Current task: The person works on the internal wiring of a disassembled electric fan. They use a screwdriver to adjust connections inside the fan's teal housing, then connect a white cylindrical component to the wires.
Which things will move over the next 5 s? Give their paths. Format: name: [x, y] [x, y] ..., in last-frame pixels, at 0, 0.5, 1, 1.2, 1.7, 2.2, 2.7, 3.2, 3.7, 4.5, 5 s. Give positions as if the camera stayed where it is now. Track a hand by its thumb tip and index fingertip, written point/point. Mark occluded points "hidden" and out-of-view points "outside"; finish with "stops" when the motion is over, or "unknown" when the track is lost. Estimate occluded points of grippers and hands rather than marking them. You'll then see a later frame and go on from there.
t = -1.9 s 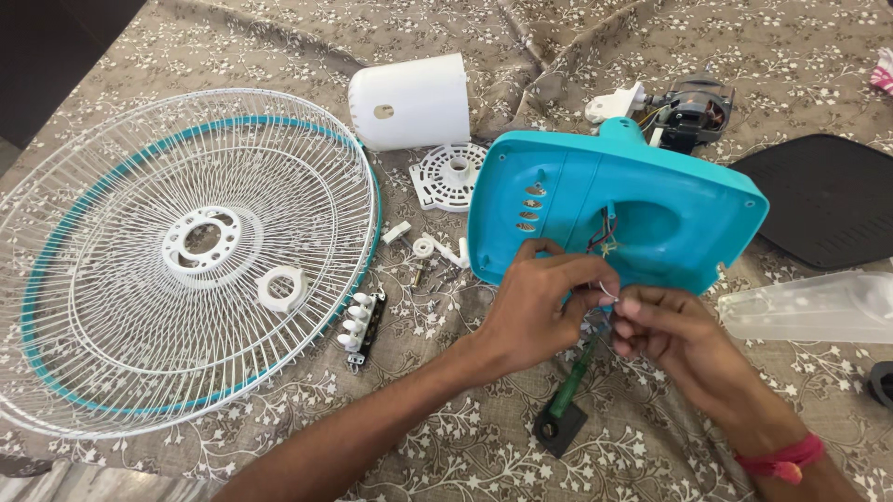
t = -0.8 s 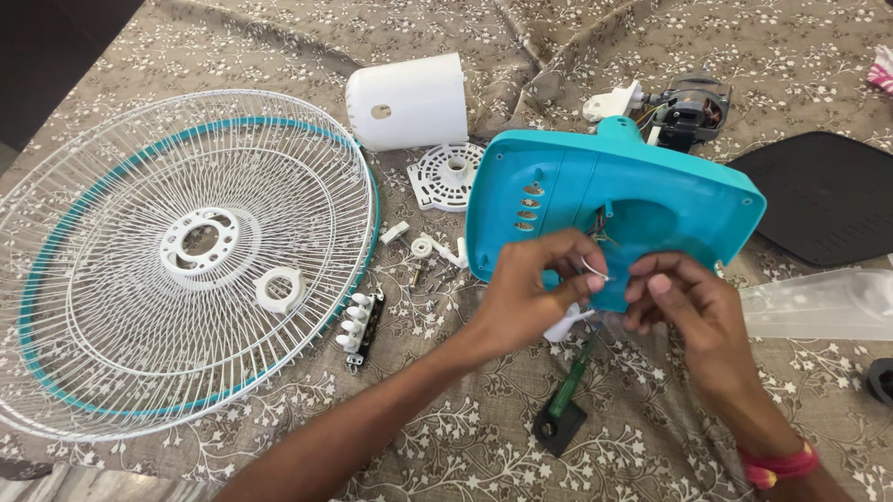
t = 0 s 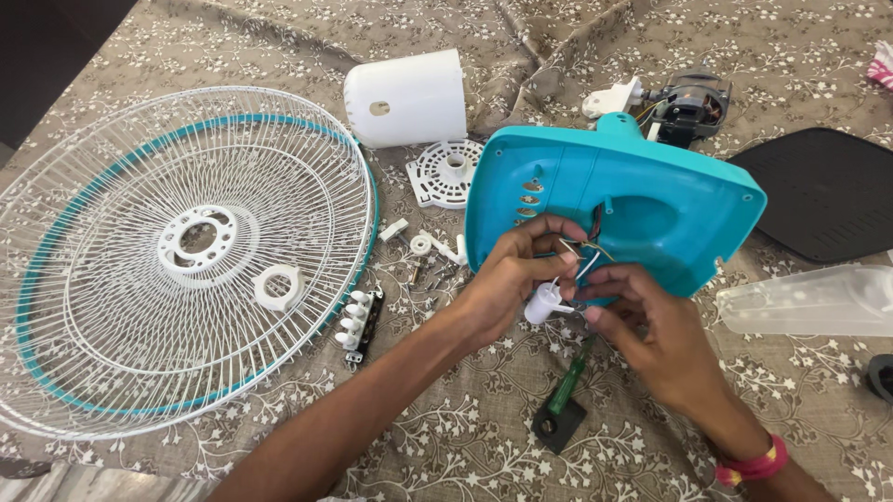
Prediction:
left hand: [572, 260]/[581, 240] [561, 260]/[557, 257] [560, 253]/[574, 247] [575, 269]/[587, 257] [577, 271]/[568, 260] [577, 271]/[585, 261] [558, 257]/[567, 250] [575, 270]/[573, 261] [578, 275]/[580, 267] [563, 285]/[575, 274] [557, 284]/[576, 272]
right hand: [590, 316]/[595, 284] [602, 313]/[597, 303] [625, 281]/[635, 256] [611, 279]/[624, 255] [601, 278]/[609, 268] [588, 285]/[599, 281] [616, 277]/[615, 272] [597, 273]/[595, 261] [595, 278]/[601, 263] [593, 286]/[605, 276] [598, 281]/[606, 272]

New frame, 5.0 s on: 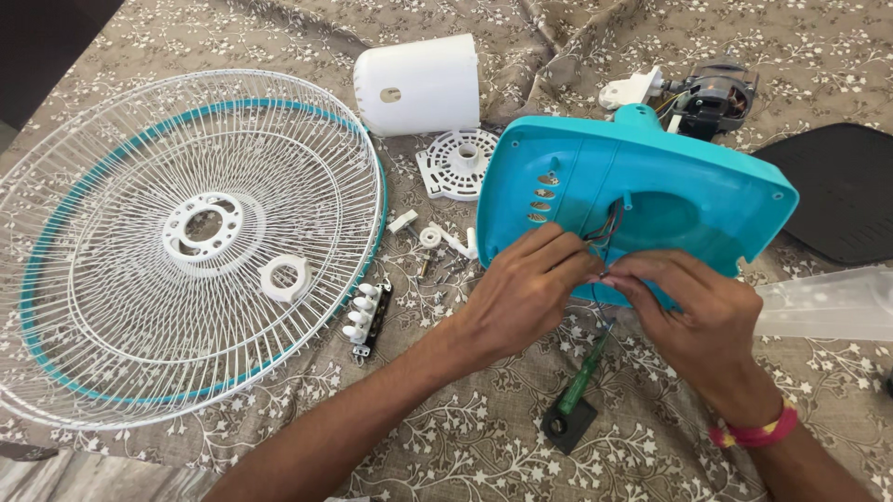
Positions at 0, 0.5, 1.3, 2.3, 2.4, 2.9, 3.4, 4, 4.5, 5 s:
left hand: [571, 278]/[591, 266] [599, 288]/[598, 274] [592, 286]/[599, 277] [585, 288]/[587, 272] [587, 290]/[586, 274] [590, 287]/[592, 270] [589, 286]/[587, 282] [556, 292]/[589, 279] [579, 278]/[586, 267] [565, 285]/[588, 266]
right hand: [614, 275]/[622, 266] [618, 281]/[624, 274] [610, 283]/[615, 276] [607, 285]/[615, 274] [610, 286]/[617, 276] [619, 279]/[608, 284] [608, 291]/[609, 276] [607, 284]/[594, 293] [605, 285]/[617, 273] [610, 276]/[595, 288]

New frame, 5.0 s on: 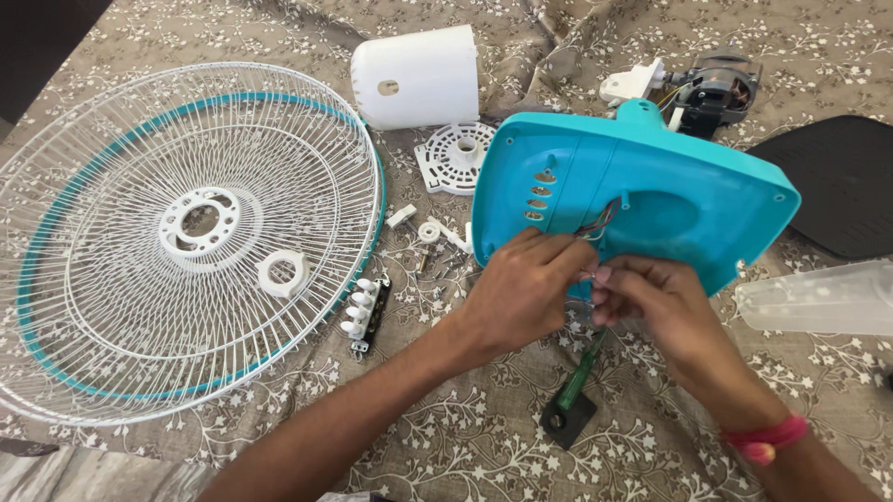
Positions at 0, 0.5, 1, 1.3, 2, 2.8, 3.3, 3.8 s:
white cylindrical capacitor: hidden hidden hidden hidden hidden [560, 302] [579, 305] [609, 292]
left hand: [563, 282]/[587, 263] [578, 270]/[580, 258] [573, 271]/[578, 261] [573, 273]/[580, 265] [580, 274]/[583, 265] [587, 261]/[584, 255] [559, 225]/[566, 224] [553, 209]/[563, 233]
right hand: [609, 272]/[594, 284] [607, 282]/[613, 265] [597, 279]/[595, 277] [599, 273]/[591, 280] [603, 279]/[608, 271] [603, 271]/[592, 268] [580, 342]/[572, 298] [610, 316]/[608, 280]

